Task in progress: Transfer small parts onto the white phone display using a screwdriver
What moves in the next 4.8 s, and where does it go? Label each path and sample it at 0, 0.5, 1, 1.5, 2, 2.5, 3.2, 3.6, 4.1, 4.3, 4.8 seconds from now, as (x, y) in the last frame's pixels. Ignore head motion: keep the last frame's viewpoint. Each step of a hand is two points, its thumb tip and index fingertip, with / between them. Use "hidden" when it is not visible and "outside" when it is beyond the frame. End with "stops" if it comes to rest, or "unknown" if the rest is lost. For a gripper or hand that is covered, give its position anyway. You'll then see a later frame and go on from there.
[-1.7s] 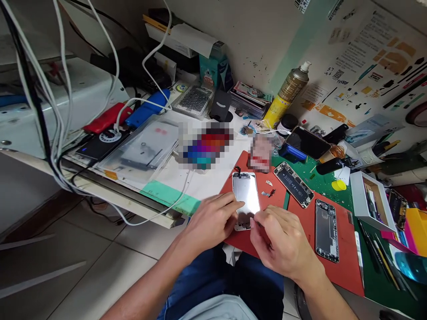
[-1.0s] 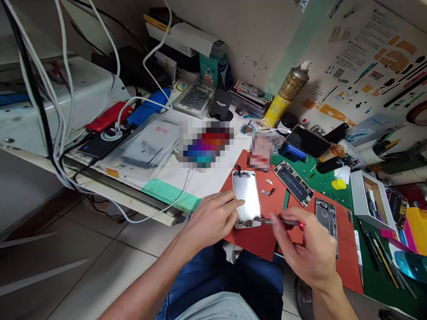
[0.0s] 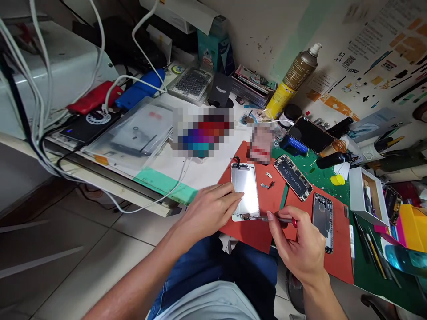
white phone display: (245, 191) (245, 191) (245, 191) (245, 191) (245, 191) (246, 192) (253, 190) (250, 190) (250, 190) (255, 195) (249, 196)
red and silver screwdriver: (278, 220) (277, 221) (271, 222) (273, 223) (273, 225) (285, 224) (349, 235) (346, 238) stops
left hand: (240, 199)/(243, 197) (240, 199)/(243, 197) (239, 199)/(244, 197) (240, 199)/(243, 197) (240, 199)/(244, 197) (239, 199)/(244, 196) (241, 199)/(249, 193) (235, 209)/(245, 195) (229, 216)/(235, 196) (229, 190)/(222, 174) (250, 182)/(243, 171)
right hand: (273, 215)/(277, 216) (272, 220)/(274, 221) (269, 225)/(263, 222) (264, 216)/(265, 225) (264, 215)/(265, 229) (282, 223)/(289, 231) (354, 236)/(346, 235) (290, 217)/(276, 206) (261, 204)/(260, 219) (265, 209)/(260, 233) (276, 189)/(266, 193)

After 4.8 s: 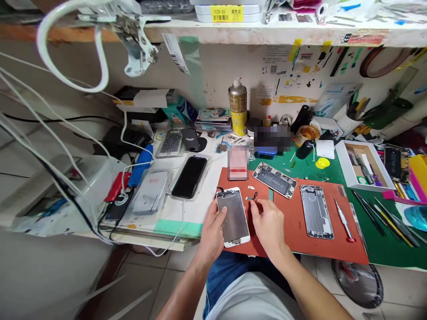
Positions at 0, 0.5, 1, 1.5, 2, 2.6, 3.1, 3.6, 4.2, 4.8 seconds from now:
white phone display: (233, 216) (233, 218) (235, 222) (239, 227) (240, 227) (242, 233) (243, 236) (240, 241) (246, 252) (245, 252)
small black flex cable: (253, 197) (251, 199) (249, 224) (248, 220) (250, 218) (253, 227) (257, 234) (264, 229) (253, 221) (253, 221)
left hand: (227, 206)/(225, 195) (226, 211)/(212, 195) (237, 222)/(242, 219) (252, 233)/(248, 224) (245, 224)/(248, 223) (247, 231)/(252, 230) (249, 236)/(253, 238) (247, 236)/(251, 228) (242, 233)/(246, 225) (244, 226)/(248, 217)
right hand: (255, 201)/(253, 204) (254, 202)/(251, 206) (248, 225)/(246, 229) (252, 229)/(247, 229) (251, 227)/(246, 228) (267, 228)/(248, 223) (262, 237)/(252, 233) (267, 232)/(260, 230) (259, 224)/(257, 220) (259, 225)/(257, 223)

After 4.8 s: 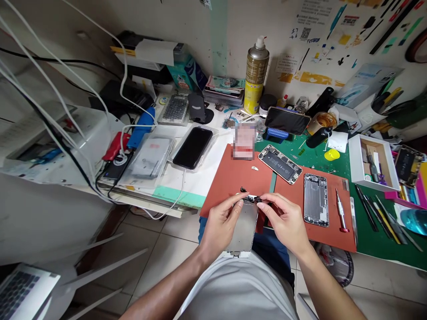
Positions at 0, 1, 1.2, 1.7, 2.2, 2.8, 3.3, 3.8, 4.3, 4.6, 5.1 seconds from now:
white phone display: (243, 226) (242, 235) (242, 235) (244, 235) (246, 233) (246, 233) (247, 232) (248, 230) (249, 229) (250, 229) (252, 230)
left hand: (245, 202)/(249, 195) (249, 204)/(252, 193) (251, 205)/(252, 193) (254, 203)/(254, 194) (253, 202)/(253, 192) (254, 202)/(254, 193) (253, 202)/(255, 192) (256, 201)/(256, 192) stops

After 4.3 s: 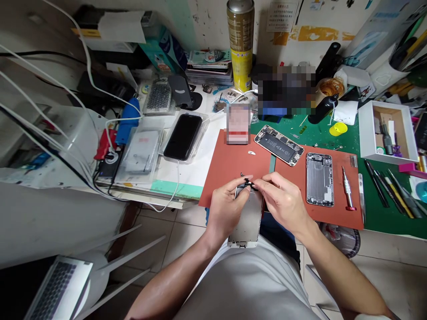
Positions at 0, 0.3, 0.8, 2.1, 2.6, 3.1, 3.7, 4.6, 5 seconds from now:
white phone display: (246, 216) (248, 216) (250, 217) (256, 215) (255, 214) (256, 213) (257, 211) (259, 217) (258, 217)
small black flex cable: (250, 184) (250, 184) (252, 185) (252, 196) (254, 198) (255, 200) (258, 199) (254, 198) (252, 197)
left hand: (251, 188)/(253, 178) (252, 188)/(254, 178) (254, 187)/(254, 178) (253, 198)/(257, 190) (252, 203)/(258, 193) (251, 206)/(258, 195) (250, 207)/(260, 195) (255, 201)/(259, 192) (259, 200)/(258, 190)
right hand: (261, 186)/(251, 184) (261, 188)/(252, 184) (264, 188)/(256, 180) (266, 195)/(261, 191) (264, 198)/(260, 193) (267, 201)/(261, 195) (266, 201)/(263, 195) (263, 196)/(263, 192) (263, 196)/(263, 191)

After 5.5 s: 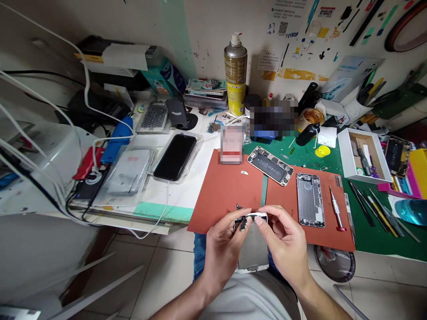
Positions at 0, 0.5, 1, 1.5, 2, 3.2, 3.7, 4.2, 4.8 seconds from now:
white phone display: (253, 243) (252, 246) (252, 247) (251, 248) (249, 247) (228, 227) stops
small black flex cable: (244, 221) (242, 219) (242, 219) (241, 220) (239, 216) (219, 198) stops
small silver metal bracket: (244, 172) (244, 172) (244, 172) (244, 172) (244, 172) (244, 172) (242, 173) (242, 206) (251, 214)
left hand: (253, 222)/(251, 213) (250, 220)/(250, 212) (252, 219)/(251, 212) (254, 218)/(250, 214) (249, 212)/(236, 194) (228, 195)/(226, 201) stops
right hand: (259, 220)/(257, 214) (257, 216)/(256, 213) (256, 216)/(257, 211) (255, 217)/(256, 214) (252, 215)/(254, 212) (259, 186)/(256, 185) (250, 174)/(246, 175) (249, 203)/(245, 206) (259, 214)/(252, 212)

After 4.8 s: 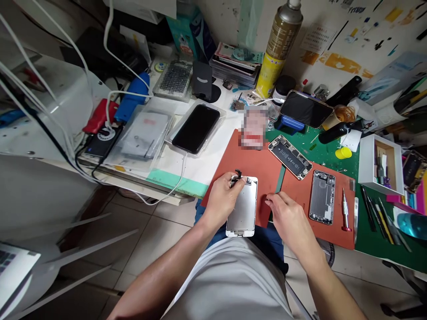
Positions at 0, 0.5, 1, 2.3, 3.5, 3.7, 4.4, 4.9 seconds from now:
white phone display: (242, 207) (242, 207) (243, 208) (242, 207) (253, 234) (252, 238) stops
small black flex cable: (236, 179) (237, 180) (237, 180) (238, 181) (243, 207) stops
small silver metal bracket: (267, 200) (256, 184) (250, 182) (248, 181) (259, 207) stops
left hand: (249, 177)/(244, 183) (251, 179)/(244, 184) (251, 179)/(245, 185) (250, 181)/(245, 184) (257, 206)/(251, 211) (258, 207)/(249, 210) (261, 207)/(250, 211) (262, 207)/(251, 210)
right hand: (273, 201)/(264, 199) (260, 187)/(254, 187) (254, 182)/(249, 183) (252, 180)/(251, 180) (262, 210)/(260, 205) (262, 208)/(261, 202) (264, 206)/(264, 201) (263, 205)/(265, 200)

